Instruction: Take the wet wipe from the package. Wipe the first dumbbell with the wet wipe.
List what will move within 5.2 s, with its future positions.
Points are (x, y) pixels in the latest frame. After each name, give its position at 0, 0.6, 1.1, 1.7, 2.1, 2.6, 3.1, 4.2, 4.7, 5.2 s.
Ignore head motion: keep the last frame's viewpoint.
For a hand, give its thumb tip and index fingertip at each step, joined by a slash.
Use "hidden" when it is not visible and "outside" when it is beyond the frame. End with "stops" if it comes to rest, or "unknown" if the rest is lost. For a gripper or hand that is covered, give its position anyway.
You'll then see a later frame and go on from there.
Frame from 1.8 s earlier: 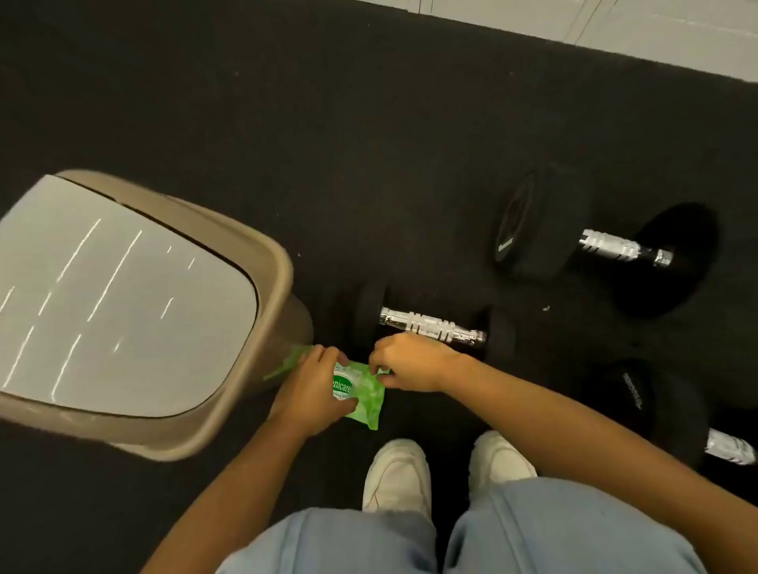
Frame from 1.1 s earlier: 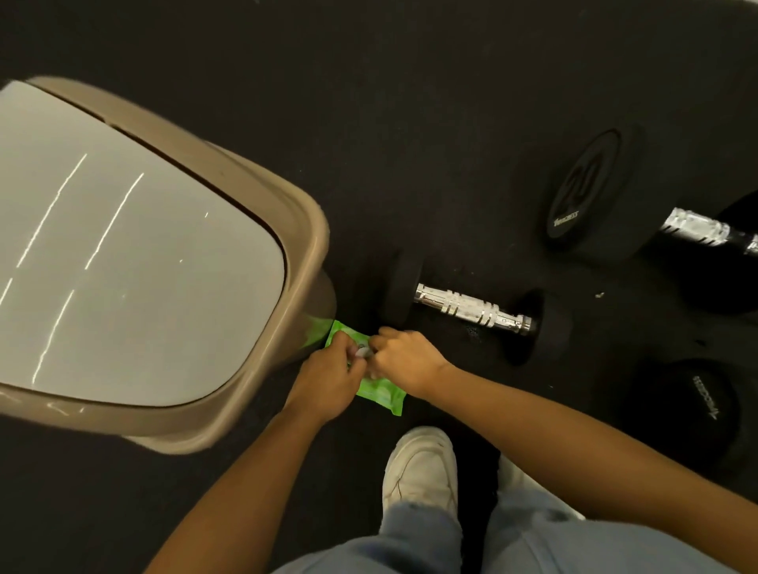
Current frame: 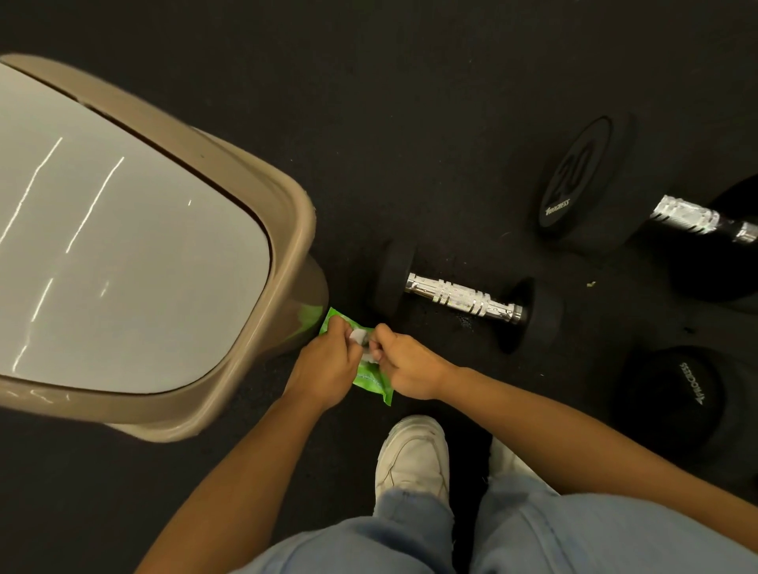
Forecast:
white wet wipe: (361, 340) (372, 357) (396, 352) (458, 323) (500, 282) (482, 261) (434, 262) (435, 280) stops
left hand: (358, 335)/(349, 339) (360, 345)/(354, 344) (371, 370)/(376, 354) (422, 334)/(421, 321) (432, 301)/(434, 284) (425, 260)/(422, 222) (409, 257)/(403, 231) stops
right hand: (377, 357)/(377, 355) (362, 370)/(366, 351) (395, 361)/(382, 340) (452, 330)/(446, 314) (491, 293)/(484, 278) (476, 272)/(469, 255) (445, 264)/(434, 255) (455, 272)/(427, 273) (451, 273)/(423, 269) (437, 275)/(430, 273)

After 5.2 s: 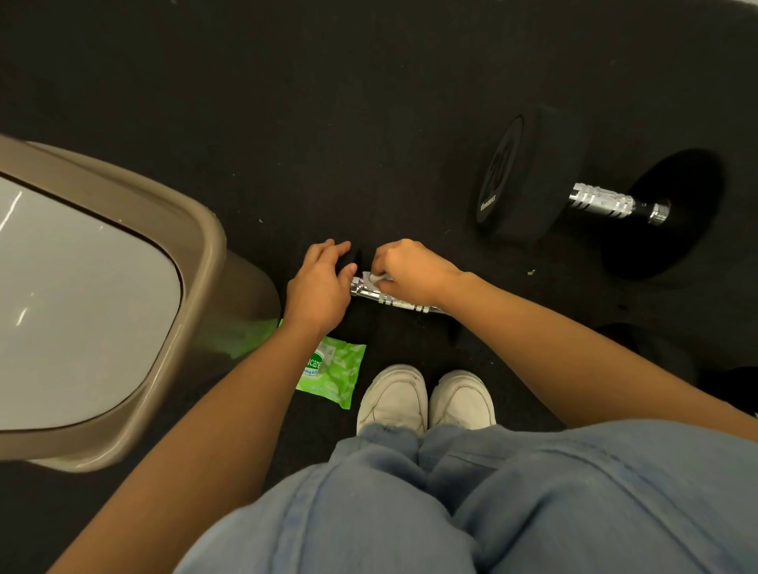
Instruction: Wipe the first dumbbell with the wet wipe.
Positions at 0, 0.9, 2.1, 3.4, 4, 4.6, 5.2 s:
white wet wipe: (374, 281) (369, 282) (375, 273) (364, 286) (383, 258) (383, 273) (385, 283)
left hand: (349, 261)/(343, 235) (348, 262)/(343, 236) (349, 262)/(343, 237) (347, 266)/(343, 240) (375, 244)/(367, 237) (378, 279)/(382, 255) (370, 288)/(381, 267)
right hand: (377, 278)/(373, 275) (385, 283)/(364, 272) (388, 279)/(368, 263) (380, 289)/(355, 278) (383, 253)/(372, 242) (451, 263)/(443, 235) (461, 277)/(468, 262)

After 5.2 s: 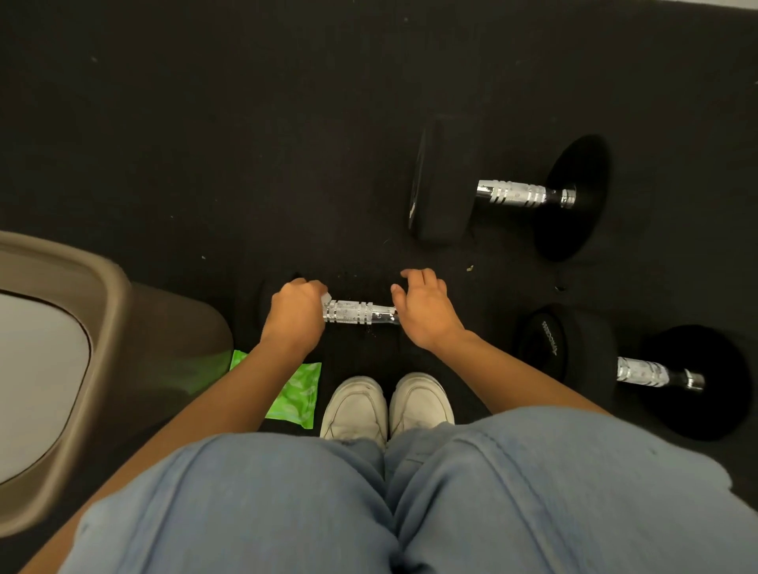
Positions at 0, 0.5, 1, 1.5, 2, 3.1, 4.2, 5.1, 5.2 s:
white wet wipe: (326, 301) (329, 304) (324, 309) (332, 312) (331, 315) (336, 304) (348, 308) stops
left hand: (310, 308)/(320, 285) (314, 311)/(323, 290) (311, 314)/(314, 301) (323, 315)/(330, 306) (318, 321)/(325, 311) (324, 305)/(332, 288) (337, 303)/(350, 288) (340, 303)/(352, 286) (344, 303)/(358, 286)

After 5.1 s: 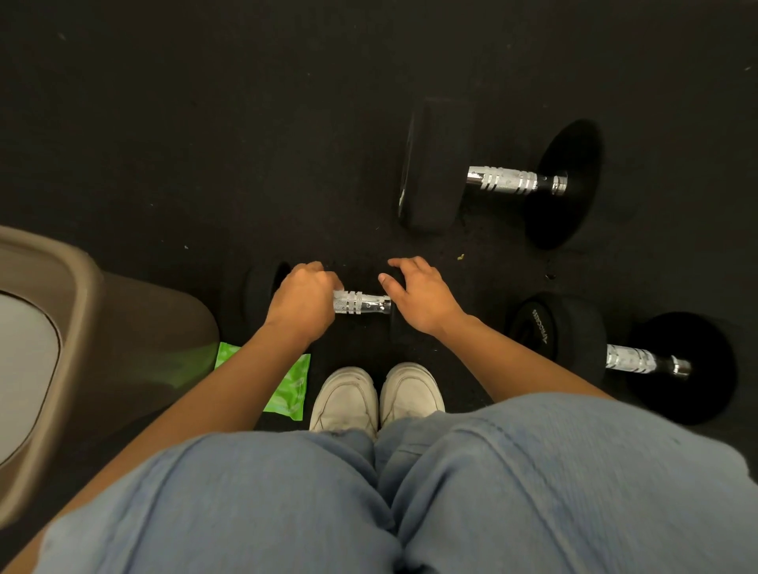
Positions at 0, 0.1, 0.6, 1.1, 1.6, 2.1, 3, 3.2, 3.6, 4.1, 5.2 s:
white wet wipe: (336, 298) (341, 298) (333, 298) (326, 298) (331, 299) (336, 302) (337, 306) (334, 306) (330, 302) (336, 298) (354, 293)
left hand: (328, 293)/(340, 275) (332, 292)/(347, 275) (321, 296)/(334, 275) (319, 297)/(326, 282) (325, 298)/(332, 280) (328, 304)/(337, 288) (330, 313)/(341, 298) (325, 311)/(336, 296) (322, 304)/(330, 290) (334, 293)/(339, 275) (351, 286)/(360, 272)

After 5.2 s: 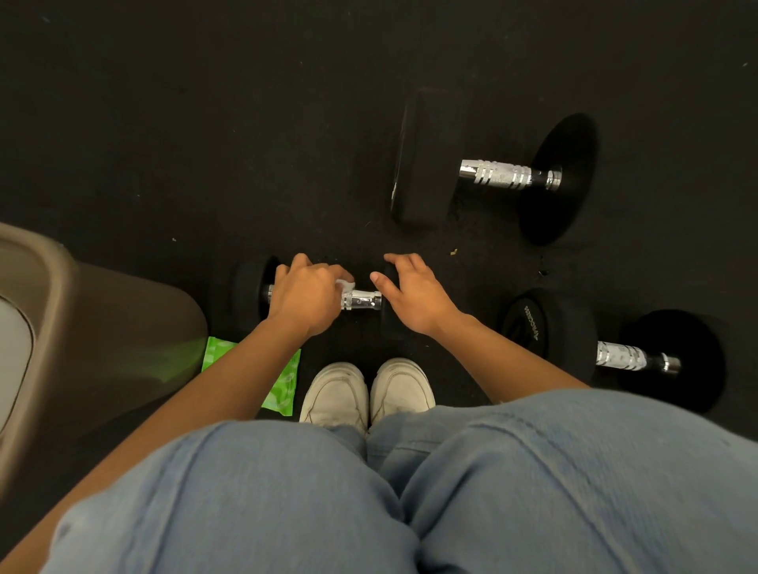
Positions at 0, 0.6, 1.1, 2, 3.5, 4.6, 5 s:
white wet wipe: (345, 288) (348, 295) (344, 295) (338, 300) (355, 291) stops
left hand: (341, 281)/(351, 267) (344, 290)/(355, 270) (341, 295)/(350, 274) (330, 308)/(340, 293) (353, 286)/(360, 270) (357, 282)/(368, 272) (358, 285)/(368, 272)
right hand: (373, 273)/(386, 250) (373, 273)/(386, 250) (372, 273)/(387, 249) (376, 276)/(387, 250) (391, 269)/(388, 250) stops

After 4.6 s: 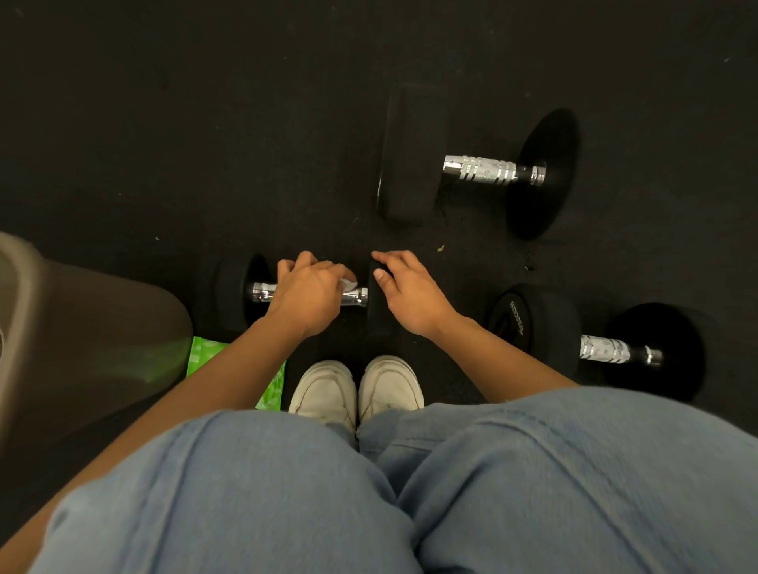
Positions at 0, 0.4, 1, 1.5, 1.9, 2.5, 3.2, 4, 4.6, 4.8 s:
left hand: (343, 280)/(354, 269) (343, 282)/(354, 269) (339, 296)/(354, 282) (333, 300)/(347, 285) (340, 303)/(352, 288) (342, 298)/(352, 283) (349, 282)/(355, 270) (359, 284)/(363, 269) (331, 272)/(321, 250) (322, 269)/(316, 242)
right hand: (377, 269)/(375, 247) (377, 269)/(374, 248) (376, 269)/(374, 247) (375, 269)/(375, 247) (376, 268)/(375, 247) (376, 268)/(375, 247) (377, 271)/(382, 249) (375, 271)/(377, 250) (327, 282)/(324, 252) (345, 278)/(326, 248)

